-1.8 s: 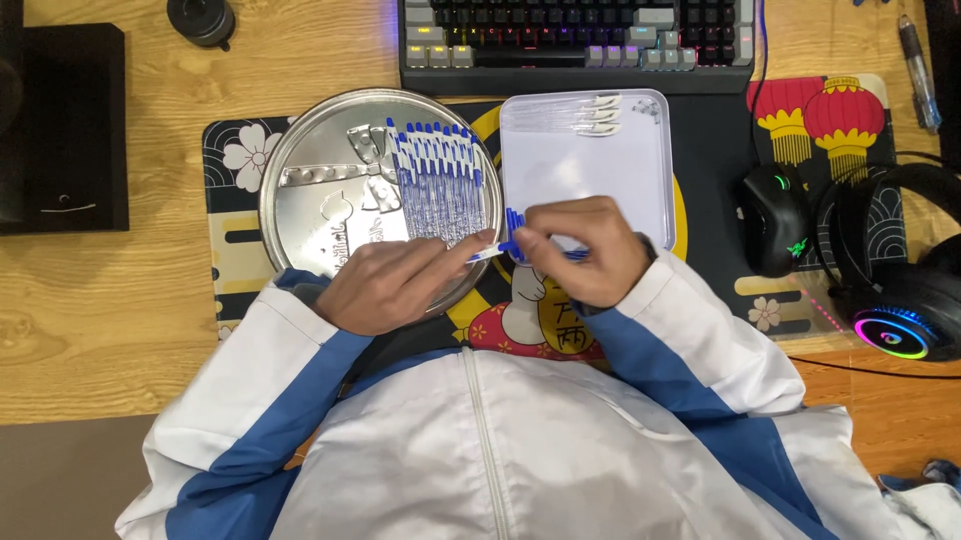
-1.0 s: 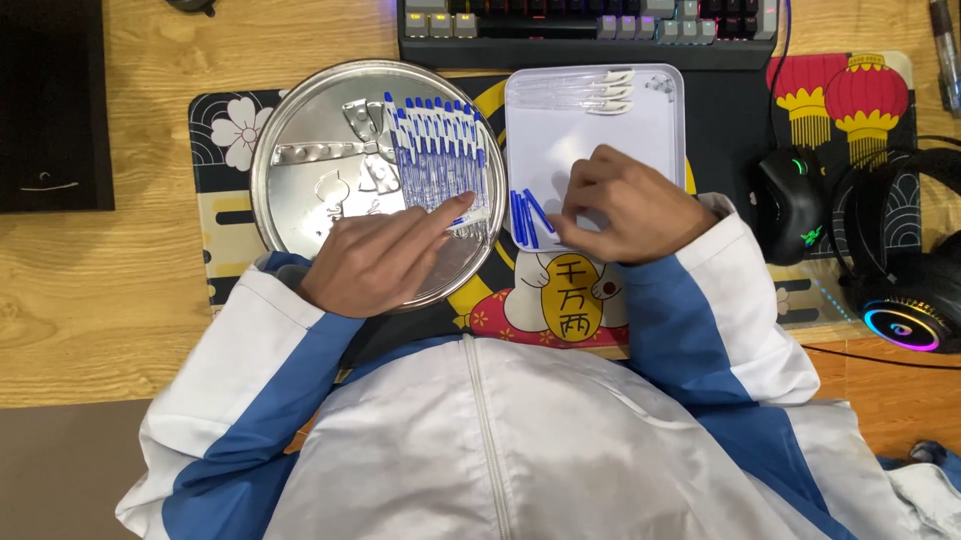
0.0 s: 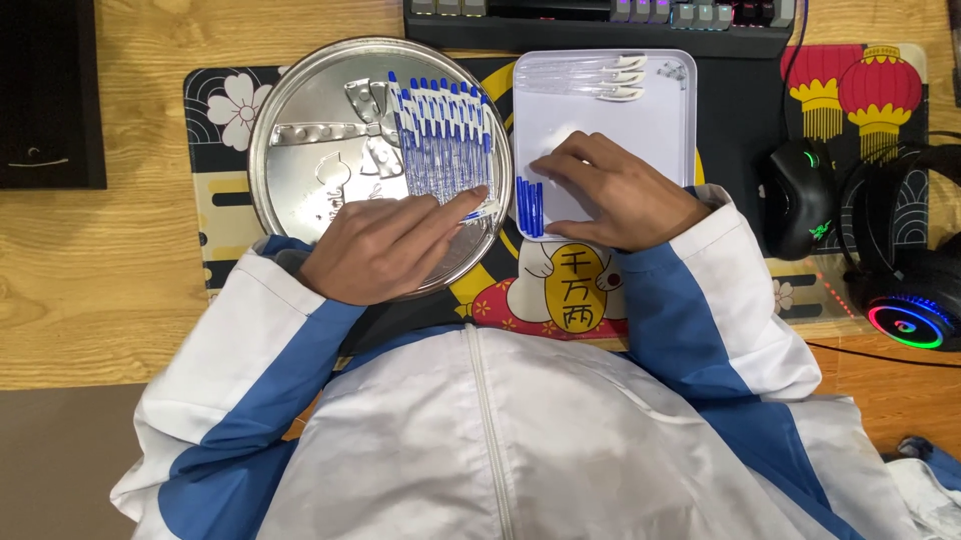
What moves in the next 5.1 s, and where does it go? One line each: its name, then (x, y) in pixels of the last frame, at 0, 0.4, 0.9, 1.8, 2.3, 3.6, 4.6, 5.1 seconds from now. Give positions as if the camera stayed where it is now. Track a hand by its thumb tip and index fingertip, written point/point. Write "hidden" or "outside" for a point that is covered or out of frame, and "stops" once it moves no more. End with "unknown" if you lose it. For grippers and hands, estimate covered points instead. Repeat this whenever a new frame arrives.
clear pen barrel with white clip: (467, 218) (470, 222) (470, 224) (479, 214) hidden (446, 195) (452, 289) (457, 281)
blue ink refill: hidden hidden hidden hidden hidden (661, 166) (641, 213) (632, 191)
left hand: (455, 224)/(487, 194) (457, 230)/(492, 201) (457, 229)/(491, 200) (456, 225)/(489, 197) (465, 231)/(485, 221) (410, 188)/(441, 167) (488, 259)/(499, 231) (471, 237)/(499, 220)
right hand: (547, 224)/(540, 171) (546, 231)/(536, 179) (547, 229)/(533, 182) (525, 257)/(501, 234) (504, 234)/(500, 217) (674, 178)/(649, 176) (634, 225)/(607, 215) (609, 206)/(608, 184)

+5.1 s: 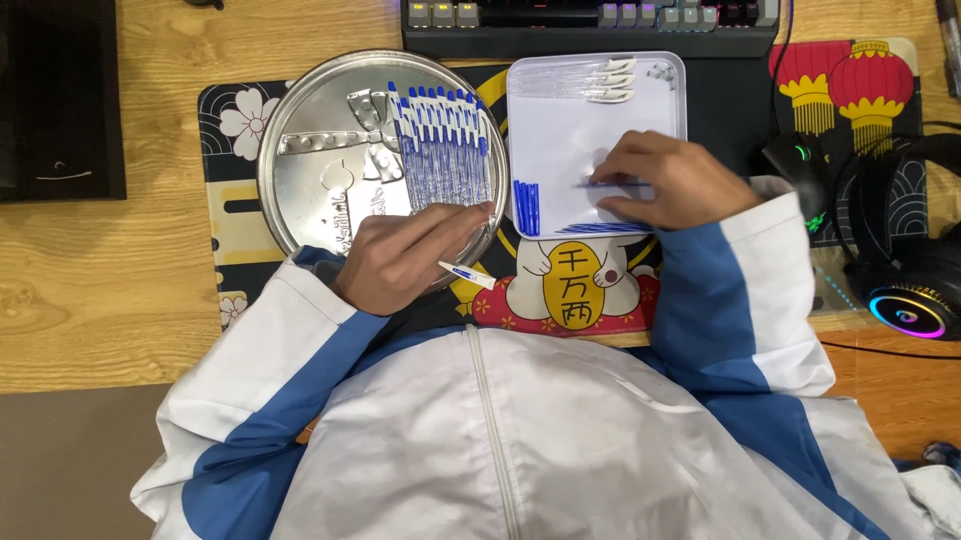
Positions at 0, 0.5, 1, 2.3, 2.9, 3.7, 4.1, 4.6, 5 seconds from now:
clear pen barrel with white clip: (453, 270) (454, 268) (453, 268) (471, 273) (486, 250) (495, 240) stops
blue ink refill: (625, 185) (605, 224) (603, 230) hidden (617, 229) stops
small metal spring: hidden hidden hidden hidden (663, 84) (657, 92) (659, 83) (664, 79) (624, 123)
left hand: (466, 228)/(492, 210) (463, 233)/(488, 216) (454, 228)/(486, 212) (490, 263)/(504, 237) (494, 256)/(510, 215) (484, 246)/(503, 221) stops
right hand: (604, 201)/(602, 179) (605, 225)/(604, 212) (607, 235)/(605, 221) (525, 244)/(512, 239) (669, 86)/(675, 77) (654, 92)/(661, 87) (662, 86)/(666, 72) (674, 73)/(675, 69) (672, 80)/(668, 77)

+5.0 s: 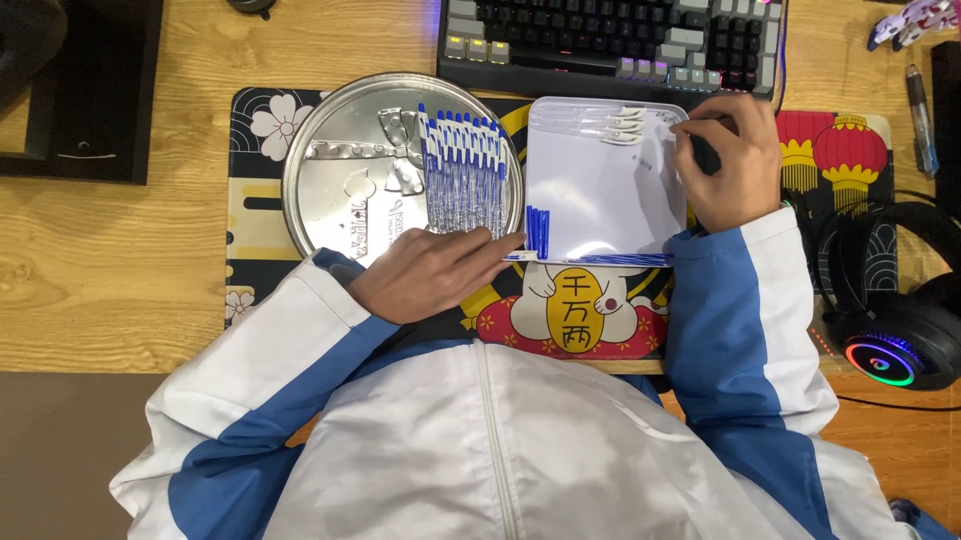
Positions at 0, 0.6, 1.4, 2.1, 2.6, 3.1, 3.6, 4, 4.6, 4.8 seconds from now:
small metal spring: (635, 162) (635, 162) (591, 209) (631, 206) (645, 192) (644, 178) hidden hidden hidden hidden
left hand: (499, 260)/(519, 235) (498, 260)/(518, 232) (497, 256)/(511, 233) (490, 257)/(505, 234) (489, 259)/(503, 237) stops
right hand: (682, 128)/(678, 125) (631, 204)/(631, 190) (596, 211)/(596, 205) (654, 225)/(634, 203) (658, 211)/(650, 188) (674, 212)/(673, 196) (618, 207)/(607, 188) (619, 201)/(613, 177) (624, 197)/(617, 176) (626, 194)/(621, 175)

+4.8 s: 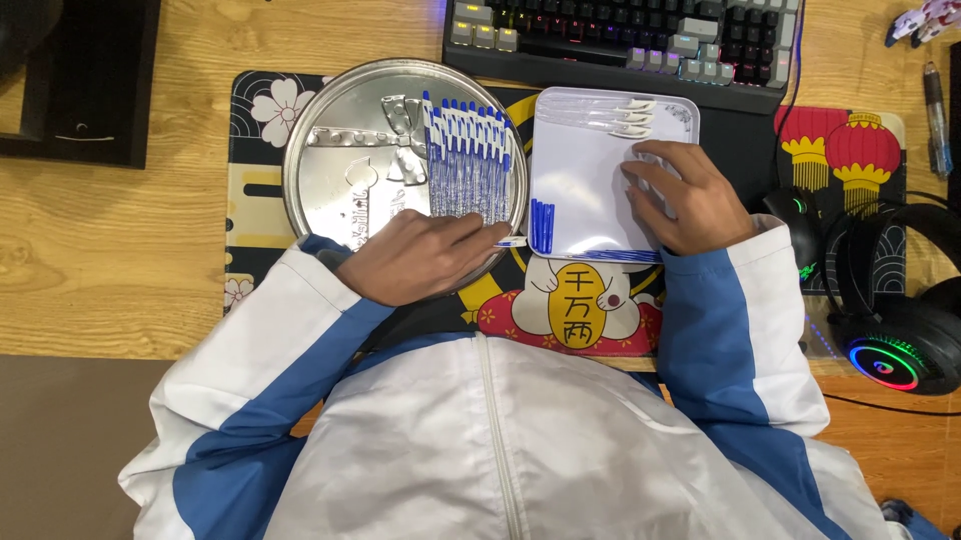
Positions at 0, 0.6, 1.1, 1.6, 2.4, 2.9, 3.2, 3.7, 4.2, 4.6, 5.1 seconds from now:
small metal spring: hidden (638, 163) hidden hidden (685, 141) (614, 173) (614, 173) (570, 179) (635, 180) (655, 145) (680, 103)
right hand: (635, 188)/(629, 168) (656, 179)/(647, 164) (662, 171)/(666, 169) (673, 163)/(677, 162) (682, 138)/(698, 129) (651, 178)/(672, 149) (651, 165)/(659, 155) (591, 207)/(578, 203) (642, 178)/(644, 173) (663, 156)/(682, 147) (682, 104)/(692, 95)

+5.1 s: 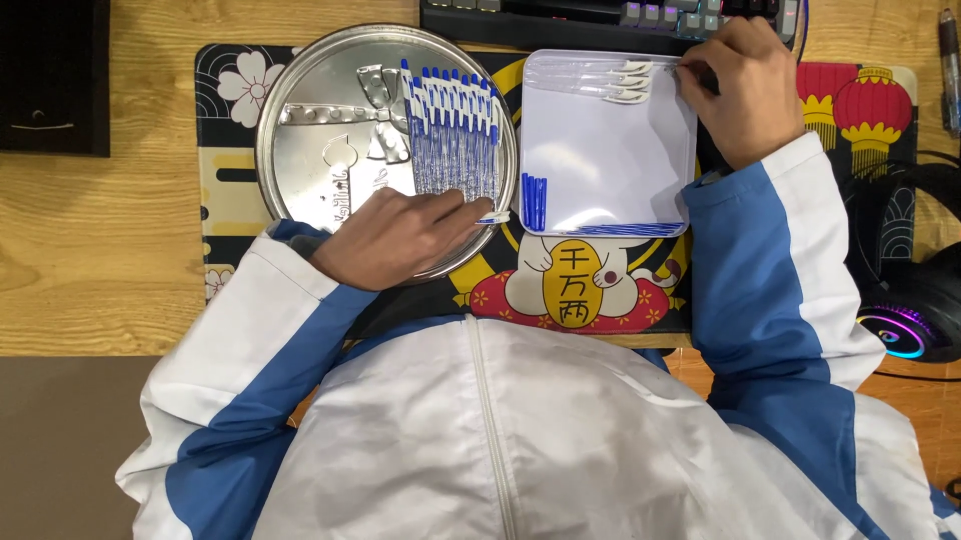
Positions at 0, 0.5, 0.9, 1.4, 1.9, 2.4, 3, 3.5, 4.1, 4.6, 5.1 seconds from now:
clear pen barrel with white clip: (486, 219) (486, 219) (489, 219) (606, 149) (624, 145) (605, 154) (596, 133) (595, 108) (586, 105) stops
left hand: (462, 225)/(483, 202) (458, 228)/(486, 203) (480, 230)/(496, 199) (469, 209)/(489, 172) (466, 217)/(481, 195) (467, 220)/(479, 202) (465, 222)/(478, 207) (467, 223)/(472, 210) (466, 225)/(475, 218) (466, 224)/(472, 218) (437, 185)/(445, 171)
right hand: (680, 66)/(691, 55) (688, 71)/(694, 62) (519, 234)/(502, 213) (637, 143)/(635, 131) (664, 143)/(675, 131) (624, 168)/(635, 155) (633, 141)/(640, 123) (622, 122)/(645, 109) (619, 115)/(623, 113) (616, 114)/(619, 116) (590, 152)/(589, 150)

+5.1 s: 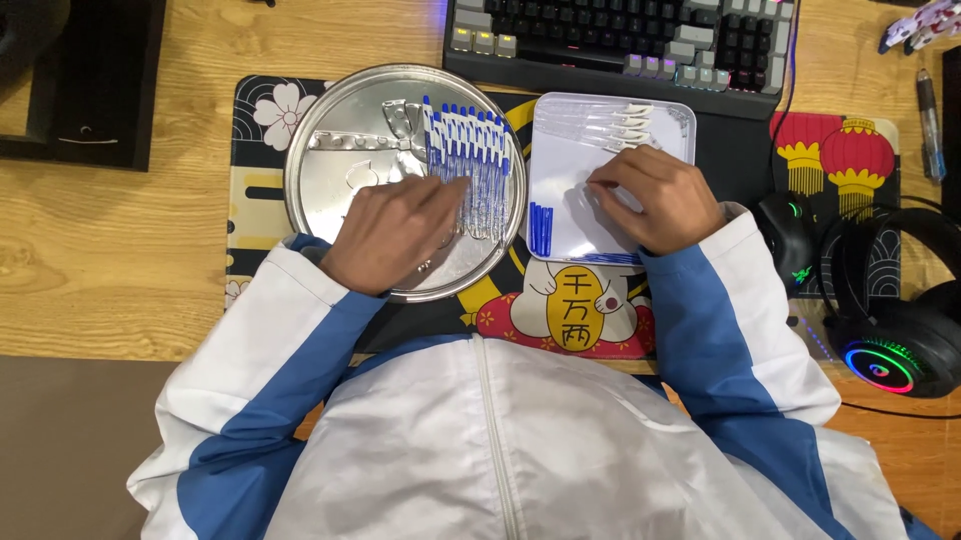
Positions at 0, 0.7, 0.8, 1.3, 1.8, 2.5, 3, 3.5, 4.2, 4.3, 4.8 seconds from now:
blue and white click pen: (428, 156) (419, 144) (406, 146) (369, 141) (413, 136) (563, 199) (560, 183) (566, 181) (556, 178) stops
left hand: (454, 208)/(461, 195) (418, 182)/(416, 150) (406, 178)/(402, 147) (368, 169)/(356, 124) (422, 155)/(415, 158) (546, 211)/(576, 177) (527, 210)/(567, 172) (519, 211)/(566, 174) (530, 219)/(563, 174) (528, 218)/(563, 176) (523, 214)/(560, 171)
right hand: (596, 183)/(595, 181) (595, 172)/(596, 175) (596, 171)/(596, 173) (599, 173)/(599, 176) (585, 196)/(579, 194) (548, 244)/(540, 239) (556, 245)/(550, 243) (553, 238)/(548, 239) (549, 229)/(544, 230) (546, 232)/(544, 233) (589, 218)/(575, 232)

